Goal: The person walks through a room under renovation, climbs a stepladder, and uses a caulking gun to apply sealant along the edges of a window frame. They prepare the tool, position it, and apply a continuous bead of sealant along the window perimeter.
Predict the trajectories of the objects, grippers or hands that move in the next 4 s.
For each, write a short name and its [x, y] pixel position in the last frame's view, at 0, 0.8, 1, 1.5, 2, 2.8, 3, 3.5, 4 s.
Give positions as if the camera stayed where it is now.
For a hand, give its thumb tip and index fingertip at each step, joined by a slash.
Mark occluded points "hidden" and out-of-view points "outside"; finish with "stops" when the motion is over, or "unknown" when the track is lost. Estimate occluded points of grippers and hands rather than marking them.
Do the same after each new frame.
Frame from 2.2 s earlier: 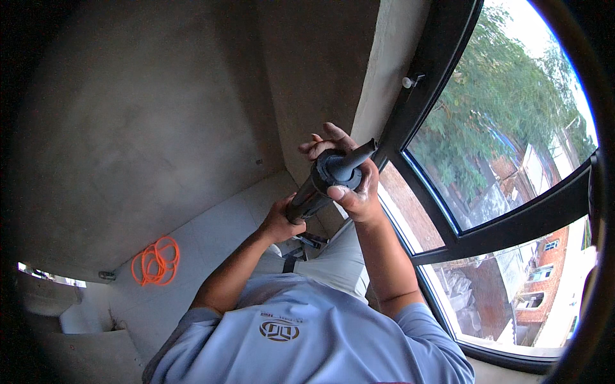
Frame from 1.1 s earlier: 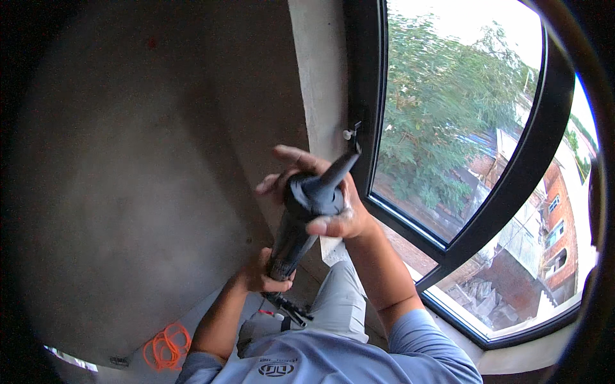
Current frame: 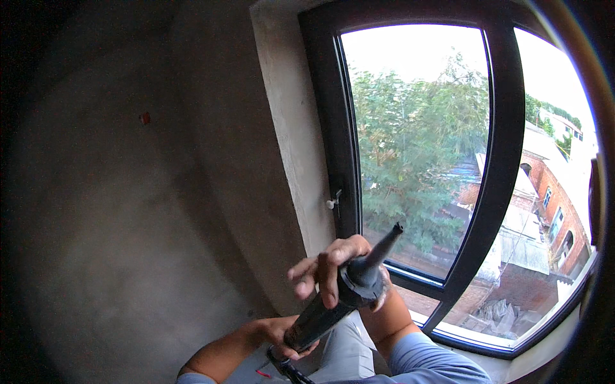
black caulking gun: [315, 320] [314, 284] [311, 292] [315, 317] [311, 318] [309, 307] [310, 311] [311, 311] [306, 306]
left hand: [296, 362]/[313, 350] [307, 333]/[298, 322] [305, 344]/[299, 333] [289, 374]/[303, 364] [291, 373]/[305, 362] [303, 359]/[301, 351] [301, 362]/[300, 353] [301, 362]/[299, 352] [301, 347]/[295, 337]
right hand: [379, 311]/[332, 256] [344, 252]/[318, 200] [352, 256]/[317, 199] [374, 300]/[320, 231] [369, 295]/[316, 237] [342, 266]/[313, 227] [344, 274]/[317, 229] [346, 282]/[315, 232] [323, 269]/[314, 233]

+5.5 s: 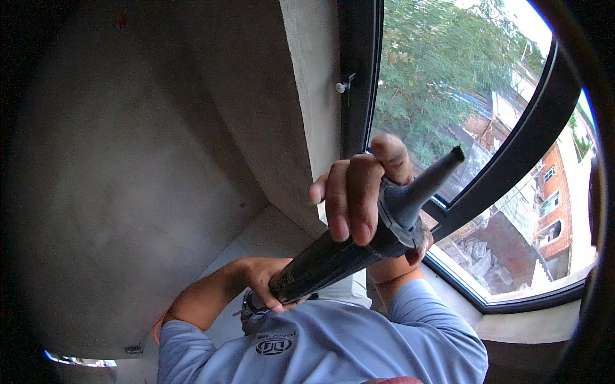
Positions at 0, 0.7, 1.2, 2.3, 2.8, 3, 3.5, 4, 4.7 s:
black caulking gun: [319, 265] [320, 282] [321, 252] [309, 212] [301, 209] [297, 212] [290, 206] [339, 168] [400, 190]
left hand: [279, 318]/[300, 303] [270, 322]/[291, 313] [291, 309]/[302, 294] [294, 259]/[289, 241] [291, 255]/[285, 239] [287, 256]/[279, 243] [286, 228]/[276, 219] [342, 198]/[331, 178] [283, 246]/[272, 225]
right hand: [414, 261]/[374, 116] [444, 254]/[424, 209] [414, 242]/[359, 152] [389, 183]/[341, 110] [336, 199]/[330, 119] [328, 203]/[313, 125] [310, 189]/[310, 134] [342, 130]/[349, 126] [407, 158]/[414, 158]

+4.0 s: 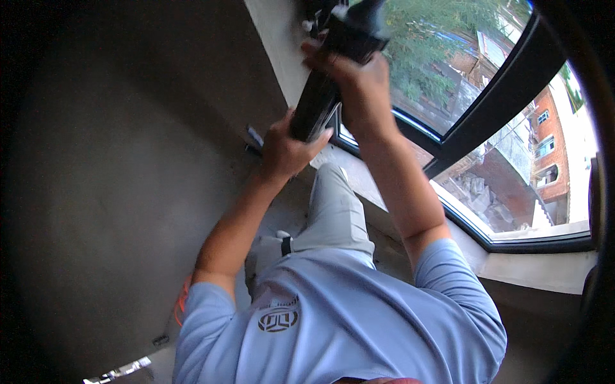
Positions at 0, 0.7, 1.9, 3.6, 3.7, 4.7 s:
black caulking gun: [317, 102] [393, 122] [391, 153] [253, 211] [253, 214] [228, 195]
left hand: [328, 137]/[312, 117] [274, 200]/[258, 179] [287, 230]/[276, 211] [258, 232]/[250, 228] [257, 232]/[249, 228] [239, 198]/[235, 198]
right hand: [311, 53]/[321, 50] [396, 86]/[404, 87] [388, 140]/[394, 130] [366, 260]/[368, 262] [369, 257]/[372, 258] [379, 211]/[390, 201]

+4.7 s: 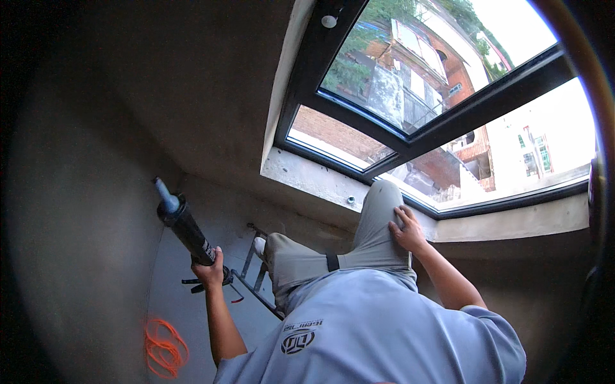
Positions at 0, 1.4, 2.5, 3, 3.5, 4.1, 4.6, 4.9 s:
black caulking gun: [199, 246] [249, 222] [354, 213] [389, 200] [399, 158] [365, 129] [363, 123] [363, 118]
left hand: [217, 247]/[210, 247] [281, 197]/[262, 179] [397, 194]/[395, 208] [427, 200]/[415, 209] [401, 124]/[391, 142] [361, 107]/[356, 116] [357, 102]/[354, 111] [355, 100]/[353, 108]
right hand: [393, 221]/[398, 207] [404, 249]/[412, 236] [398, 293]/[398, 277] [397, 304]/[398, 295] [410, 256]/[413, 247] [378, 182]/[386, 182] [377, 170]/[390, 176] [380, 162]/[393, 168]

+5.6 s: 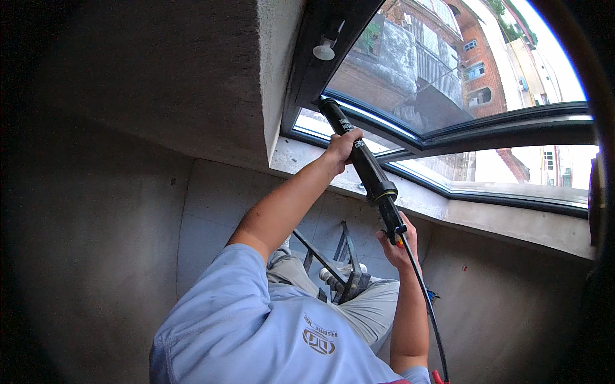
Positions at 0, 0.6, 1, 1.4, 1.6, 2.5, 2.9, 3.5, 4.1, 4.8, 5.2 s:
black caulking gun: [363, 160] [360, 158] [360, 158] [368, 160] [375, 162] [408, 170] [417, 174] [423, 179] [422, 193] [417, 191] [427, 210]
left hand: [361, 134]/[359, 141] [356, 129]/[354, 136] [357, 128]/[356, 136] [363, 130]/[362, 138] [370, 132]/[370, 139] [405, 144]/[403, 153] [416, 149]/[412, 157] [425, 158]/[419, 163] [425, 174]/[415, 169] [422, 167]/[421, 178] [435, 193]/[425, 197]
right hand: [373, 232]/[385, 222] [370, 229]/[383, 216] [370, 228]/[388, 218] [377, 227]/[396, 225] [383, 227]/[404, 228] [414, 230]/[432, 238] [423, 232]/[438, 239] [420, 237]/[431, 238] [415, 247]/[402, 251] [404, 241]/[416, 226] [411, 262]/[429, 248]

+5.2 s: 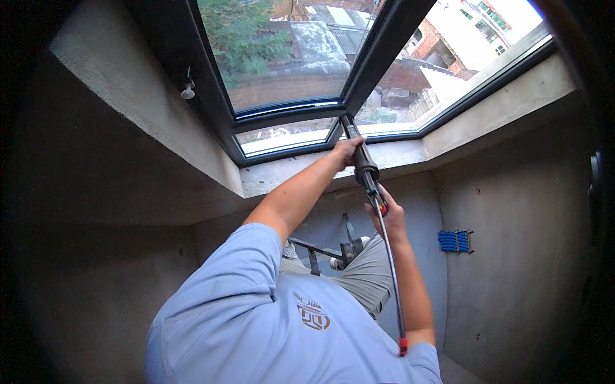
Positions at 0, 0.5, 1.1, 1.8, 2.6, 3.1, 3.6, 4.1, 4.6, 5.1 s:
black caulking gun: [360, 156] [400, 138] outside outside outside outside outside outside outside outside
left hand: [364, 138]/[361, 147] [419, 147]/[398, 131] outside unknown
right hand: [368, 207]/[378, 186] [417, 231]/[433, 205] [398, 142]/[426, 112] [341, 60]/[371, 10] [349, 32]/outside [326, 40]/outside [312, 49]/[341, 22] [341, 52]/[383, 51] [390, 55]/[422, 66] [426, 62]/[447, 72]

